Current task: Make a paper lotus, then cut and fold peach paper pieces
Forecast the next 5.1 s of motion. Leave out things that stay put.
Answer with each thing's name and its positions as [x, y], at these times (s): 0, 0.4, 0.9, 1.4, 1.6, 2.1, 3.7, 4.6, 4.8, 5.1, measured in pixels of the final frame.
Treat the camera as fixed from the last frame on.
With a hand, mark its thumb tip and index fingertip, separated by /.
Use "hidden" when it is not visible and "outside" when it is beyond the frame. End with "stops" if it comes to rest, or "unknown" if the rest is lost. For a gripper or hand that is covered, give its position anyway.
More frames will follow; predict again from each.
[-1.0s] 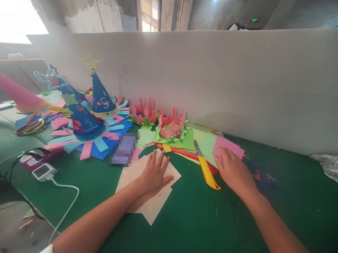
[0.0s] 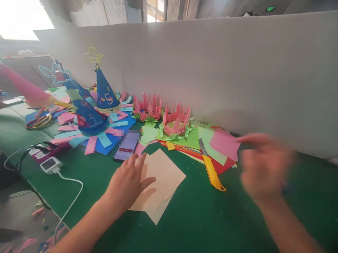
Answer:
stack of peach paper: [157, 184] [155, 190] [155, 195] [154, 201] [155, 184] [174, 158] [179, 153] [173, 165] [173, 167] [170, 184]
left hand: [155, 176]/[149, 156] [153, 209]/[148, 173] [145, 187]/[142, 163] [150, 184]/[147, 155] [155, 169]/[151, 149] [165, 149]/[160, 143] [168, 159]/[170, 161] [164, 151]/[160, 146] [167, 156]/[161, 152] [160, 170]/[159, 164]
right hand: [227, 153]/[220, 134] [162, 194]/[160, 169] [171, 195]/[157, 173] [164, 195]/[160, 165] [171, 177]/[177, 152] [189, 157]/[187, 150] [196, 156]/[195, 154] [187, 161]/[194, 147] [186, 160]/[192, 147] [182, 166]/[183, 153]

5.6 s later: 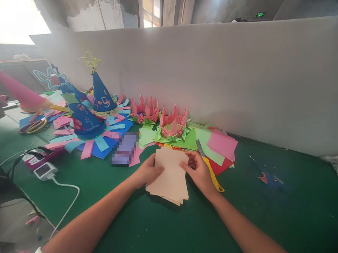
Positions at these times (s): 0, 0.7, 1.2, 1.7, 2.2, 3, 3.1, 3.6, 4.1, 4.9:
stack of peach paper: [169, 176] [173, 185] [173, 195] stops
peach paper sheet: hidden [173, 179] [173, 171] [173, 170] [174, 173] [175, 177] stops
left hand: [166, 168]/[164, 158] [161, 161]/[162, 156] [163, 154]/[159, 155] [169, 160]/[165, 160] [170, 161]/[167, 163] [174, 171]/[168, 162] [174, 171]/[168, 162] [173, 170]/[168, 160] [173, 170]/[169, 160] [174, 174]/[171, 167]
right hand: [181, 163]/[186, 155] [184, 160]/[181, 157] [184, 162]/[183, 158] [184, 165]/[177, 157] [182, 165]/[175, 158] [178, 165]/[176, 168] [178, 165]/[177, 169] [178, 165]/[176, 165] [178, 165]/[177, 166] [178, 164]/[183, 171]

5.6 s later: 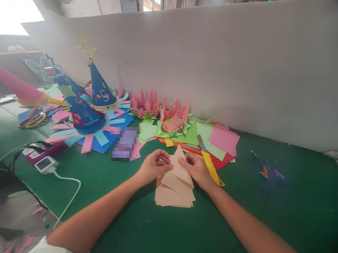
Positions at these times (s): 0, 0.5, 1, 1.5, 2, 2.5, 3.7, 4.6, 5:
peach paper sheet: [177, 171] [176, 174] [179, 182] [179, 182] [180, 183] [179, 184] [180, 188] [171, 173] [170, 175]
left hand: [175, 167]/[167, 159] [174, 171]/[175, 163] [172, 178]/[178, 169] [174, 172]/[177, 170] [175, 172]/[177, 171] [174, 171]/[176, 171] [172, 176]/[179, 167] [164, 164]/[171, 156] [164, 165]/[170, 157]
right hand: [179, 159]/[186, 165] [178, 159]/[180, 164] [179, 157]/[180, 164] [178, 158]/[179, 164] [178, 159]/[177, 164] [177, 159]/[177, 165] [178, 159]/[178, 161] [175, 166]/[168, 163] [173, 166]/[166, 167]

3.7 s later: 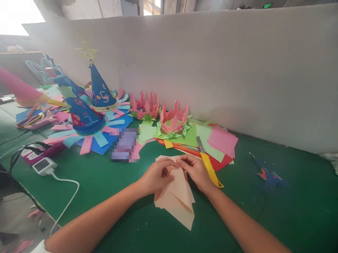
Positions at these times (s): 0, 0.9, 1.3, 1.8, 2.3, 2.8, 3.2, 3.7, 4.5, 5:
peach paper sheet: [179, 189] [171, 174] [169, 177] [168, 179] [168, 180] [168, 181] [168, 180] [168, 180] [163, 167] [162, 162]
left hand: [171, 178]/[178, 169] [164, 166]/[170, 157] [163, 166]/[170, 158] [162, 166]/[170, 160] [164, 165]/[171, 166] [163, 167]/[170, 163] [166, 165]/[169, 152] [167, 159]/[164, 154] [155, 145]/[158, 147] [149, 140]/[149, 141]
right hand: [178, 160]/[177, 162] [174, 167]/[167, 164] [173, 167]/[165, 168] [171, 169]/[165, 169] [172, 170]/[167, 170] [172, 172]/[170, 176] [172, 173]/[170, 177] [173, 172]/[171, 176] [173, 173]/[169, 175] [177, 166]/[180, 156]

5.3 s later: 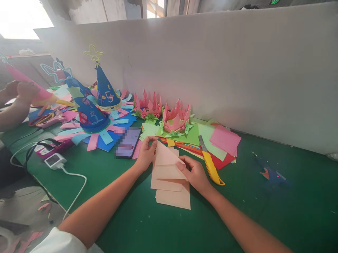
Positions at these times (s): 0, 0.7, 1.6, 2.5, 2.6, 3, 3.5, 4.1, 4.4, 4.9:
peach paper sheet: [167, 162] [175, 155] [175, 161] [174, 163] [176, 168] [177, 171] [172, 162] [180, 152] [184, 154] [182, 153]
left hand: [157, 140]/[156, 141] [170, 153]/[162, 144] [167, 159]/[168, 153] [165, 163]/[173, 152] [165, 169]/[177, 153] [166, 175]/[181, 154] [164, 164]/[169, 139] [172, 157]/[163, 135] [175, 160]/[169, 138] [164, 147]/[163, 144]
right hand: [178, 163]/[176, 165] [185, 155]/[187, 162] [180, 158]/[184, 166] [179, 159]/[181, 165] [180, 159]/[179, 162] [180, 161]/[182, 164] [184, 162]/[189, 166] [182, 160]/[177, 152] [183, 156]/[184, 147] [184, 157]/[182, 154]

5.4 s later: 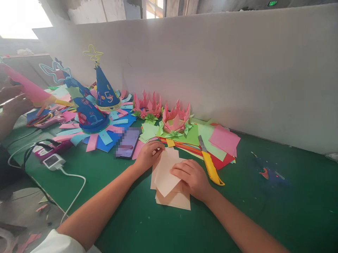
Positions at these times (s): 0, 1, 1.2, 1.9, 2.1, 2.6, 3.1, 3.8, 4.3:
peach paper sheet: [168, 172] [164, 173] [164, 173] [163, 170] [163, 170] [165, 174] [166, 169] [166, 163] [166, 163]
small yellow paper piece: [171, 143] hidden hidden [157, 123] [156, 128] stops
left hand: [163, 149]/[166, 151] [172, 146]/[174, 144] [171, 143]/[172, 145] [155, 126]/[157, 121] [160, 139]/[163, 139] [168, 161]/[170, 161] [168, 164]/[169, 161] [168, 157]/[170, 162] [164, 167]/[172, 162]
right hand: [177, 175]/[170, 172] [169, 184]/[167, 179] [170, 182]/[168, 179] [170, 183]/[168, 178] [173, 182]/[168, 178] [180, 181]/[172, 181] [176, 171]/[177, 176] [174, 164]/[176, 167] [174, 165]/[177, 167]

